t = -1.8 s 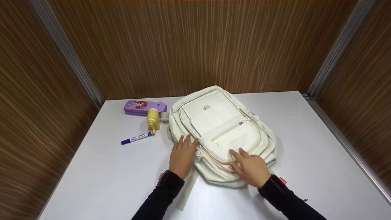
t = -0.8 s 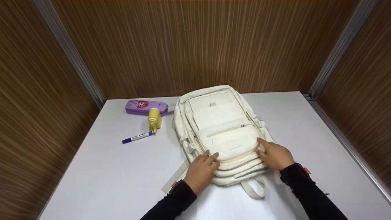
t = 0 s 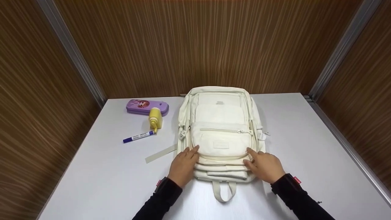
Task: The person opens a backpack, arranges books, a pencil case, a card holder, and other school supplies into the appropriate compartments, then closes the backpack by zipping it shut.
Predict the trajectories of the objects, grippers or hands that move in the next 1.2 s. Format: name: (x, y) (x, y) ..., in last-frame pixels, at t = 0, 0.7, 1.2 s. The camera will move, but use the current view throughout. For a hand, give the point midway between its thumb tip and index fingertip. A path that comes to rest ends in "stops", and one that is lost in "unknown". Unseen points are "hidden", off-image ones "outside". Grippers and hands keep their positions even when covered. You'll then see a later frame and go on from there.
left hand: (196, 159) (180, 135) (165, 116)
right hand: (249, 153) (249, 156) (242, 162)

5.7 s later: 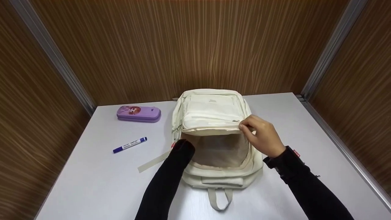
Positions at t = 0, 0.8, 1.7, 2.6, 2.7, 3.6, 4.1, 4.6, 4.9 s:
right hand: (243, 126) (243, 130) (240, 159) (237, 166) stops

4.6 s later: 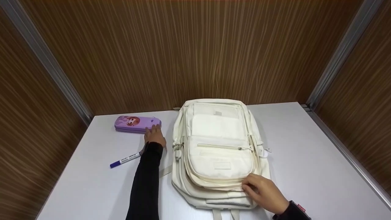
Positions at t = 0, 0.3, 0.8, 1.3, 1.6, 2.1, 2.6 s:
purple cartoon pencil case: (138, 124) (139, 126) (144, 131) (146, 135) (147, 137) (155, 143) (160, 157)
left hand: (164, 129) (161, 131) (163, 140) (168, 140) (167, 143) (173, 149) (175, 166)
right hand: (244, 186) (244, 186) (245, 186) (246, 185) (247, 183) (249, 174) (250, 154)

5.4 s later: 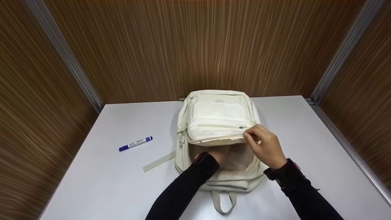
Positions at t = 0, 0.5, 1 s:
right hand: (249, 134) (246, 159) (239, 164)

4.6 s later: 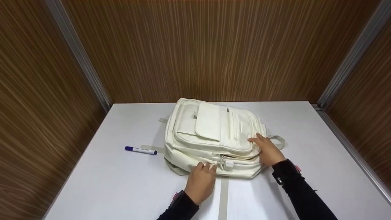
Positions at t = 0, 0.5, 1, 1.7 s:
left hand: (217, 168) (218, 158) stops
right hand: (260, 145) (235, 157) (225, 165) (228, 166)

